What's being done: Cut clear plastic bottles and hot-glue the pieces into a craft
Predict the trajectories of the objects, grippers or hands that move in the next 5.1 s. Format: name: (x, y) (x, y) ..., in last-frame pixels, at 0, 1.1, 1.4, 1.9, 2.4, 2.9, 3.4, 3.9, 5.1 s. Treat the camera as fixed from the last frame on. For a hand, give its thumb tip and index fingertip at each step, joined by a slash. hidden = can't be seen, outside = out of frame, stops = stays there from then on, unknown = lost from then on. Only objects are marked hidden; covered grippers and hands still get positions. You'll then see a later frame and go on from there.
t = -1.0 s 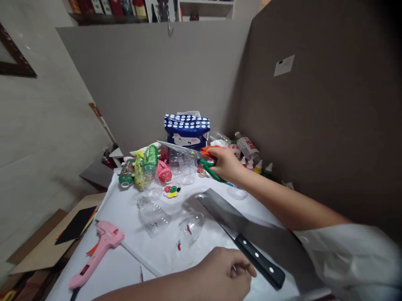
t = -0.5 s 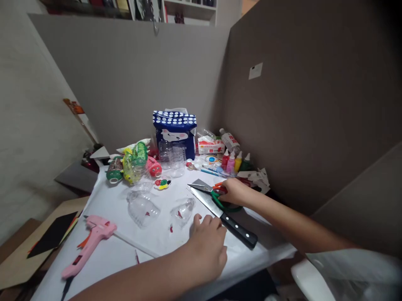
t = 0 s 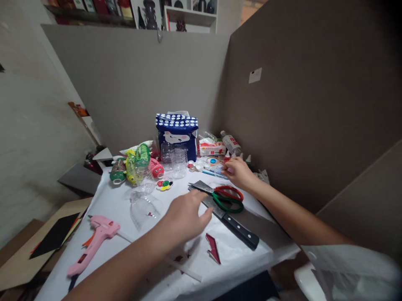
clear plastic sheet cut from a bottle: hidden (185, 179) (191, 186) (189, 184) (194, 184) (196, 178) (196, 184) (196, 178) (193, 181)
white tissue: (261, 176) (252, 178) (233, 159) (191, 181) (195, 183) (201, 175) (199, 185) (202, 176) (201, 178)
left hand: (211, 208)/(210, 197) (194, 185)/(191, 182) (198, 192)/(195, 182) (188, 176)/(191, 179) (191, 168)/(188, 185) (198, 183)/(188, 173) (193, 167)/(196, 189) (198, 182)/(192, 178) (197, 193)/(196, 173)
right hand: (221, 172)/(221, 174) (245, 169)/(245, 166) (241, 161)/(239, 153) (201, 204)/(188, 198) (194, 195)/(195, 200) (201, 182)/(193, 186) (202, 193)/(198, 200) (201, 184)/(194, 187) (198, 190)/(195, 189)

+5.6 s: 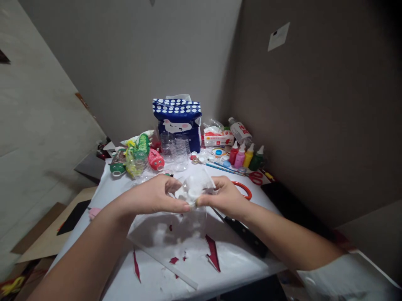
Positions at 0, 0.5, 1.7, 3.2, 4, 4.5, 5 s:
clear plastic sheet cut from a bottle: (188, 188) (190, 185) (191, 189) (166, 181) (165, 168) (189, 182) (193, 179)
white tissue: (197, 184) (200, 183) (198, 188) (204, 177) (261, 174) (273, 178) (273, 178)
left hand: (189, 207)/(186, 205) (194, 187)/(187, 193) (203, 203)/(199, 189) (176, 188)/(177, 191) (178, 171)/(179, 165) (197, 179)/(201, 175) (198, 189)/(196, 180)
right hand: (192, 201)/(195, 195) (192, 198)/(194, 192) (195, 194)/(201, 190) (205, 175)/(206, 172) (259, 178)/(253, 166) (187, 201)/(185, 172) (193, 189)/(194, 174)

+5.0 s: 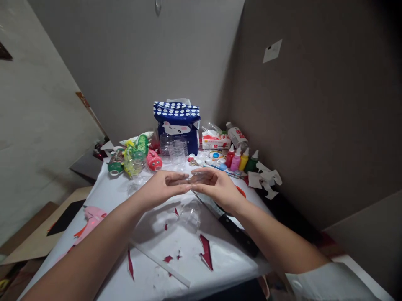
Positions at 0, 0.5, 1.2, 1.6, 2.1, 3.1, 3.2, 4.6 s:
clear plastic sheet cut from a bottle: (190, 179) (192, 181) (191, 183) (193, 184) (192, 189) (191, 193) (191, 193) (190, 189)
left hand: (194, 188)/(193, 181) (195, 186)/(194, 186) (194, 186)/(191, 189) (200, 186)/(196, 191) (191, 184)/(183, 206) (195, 195)/(187, 203) (196, 201)/(187, 207) (189, 182)/(175, 198)
right hand: (190, 188)/(191, 174) (191, 187)/(192, 176) (195, 181)/(187, 180) (196, 177)/(194, 181) (194, 178)/(195, 189) (190, 188)/(192, 196) (190, 188)/(195, 197) (194, 183)/(191, 198)

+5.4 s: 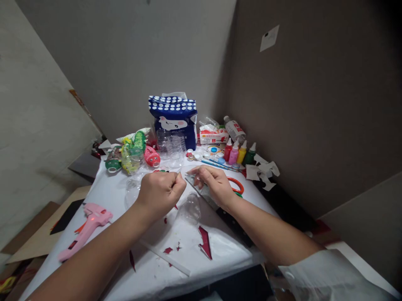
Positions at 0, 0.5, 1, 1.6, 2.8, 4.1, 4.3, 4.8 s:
left hand: (180, 177)/(170, 195) (181, 175)/(172, 194) (182, 174)/(172, 191) (189, 177)/(181, 195) (178, 166)/(175, 183) (178, 174)/(172, 187) (179, 169)/(169, 185) (188, 174)/(184, 191)
right hand: (198, 168)/(189, 176) (202, 166)/(193, 176) (192, 169)/(190, 183) (189, 177)/(194, 188) (191, 177)/(204, 189) (193, 174)/(196, 186) (194, 171)/(195, 181) (190, 175)/(195, 185)

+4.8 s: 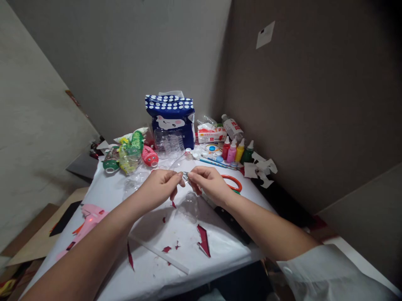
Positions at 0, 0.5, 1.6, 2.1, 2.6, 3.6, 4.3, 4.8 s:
clear plastic sheet cut from a bottle: (184, 179) (187, 182) (186, 179) (193, 175) (186, 170) (173, 175) (155, 168) (169, 181)
clear plastic bottle top: (188, 207) (188, 207) (188, 207) (188, 207) (188, 207) (188, 207) (160, 201) (158, 203)
left hand: (185, 173)/(181, 190) (190, 182)/(177, 195) (184, 170)/(178, 198) (199, 178)/(190, 202) (218, 215)/(216, 233) (171, 171)/(165, 184) (154, 161)/(144, 174) (168, 175)/(162, 187)
right hand: (187, 174)/(192, 184) (189, 174)/(191, 182) (189, 171)/(183, 180) (196, 164)/(190, 170) (191, 173)/(185, 173) (176, 211)/(171, 187) (168, 192)/(158, 190) (177, 174)/(169, 162)

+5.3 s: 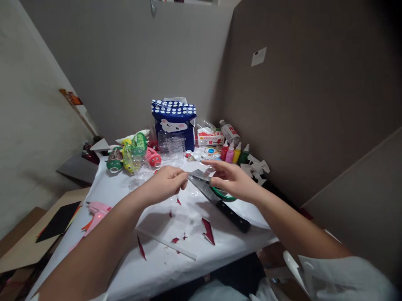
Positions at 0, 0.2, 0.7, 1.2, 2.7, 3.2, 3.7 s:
scissors with red and green handles: (210, 184) (210, 182) (233, 164) (225, 164) (212, 193) (208, 192) (205, 191)
clear plastic sheet cut from a bottle: (190, 180) (178, 174) (178, 169) (200, 192) (172, 142) (176, 144) (176, 144)
left hand: (190, 174)/(184, 190) (182, 167)/(176, 182) (180, 166)/(177, 181) (198, 190)/(195, 202) (170, 157)/(162, 174) (174, 159)/(166, 180) (174, 160)/(165, 181)
right hand: (206, 179)/(201, 167) (223, 185)/(221, 184) (232, 177)/(237, 174) (209, 174)/(223, 169) (228, 208)/(216, 228) unknown

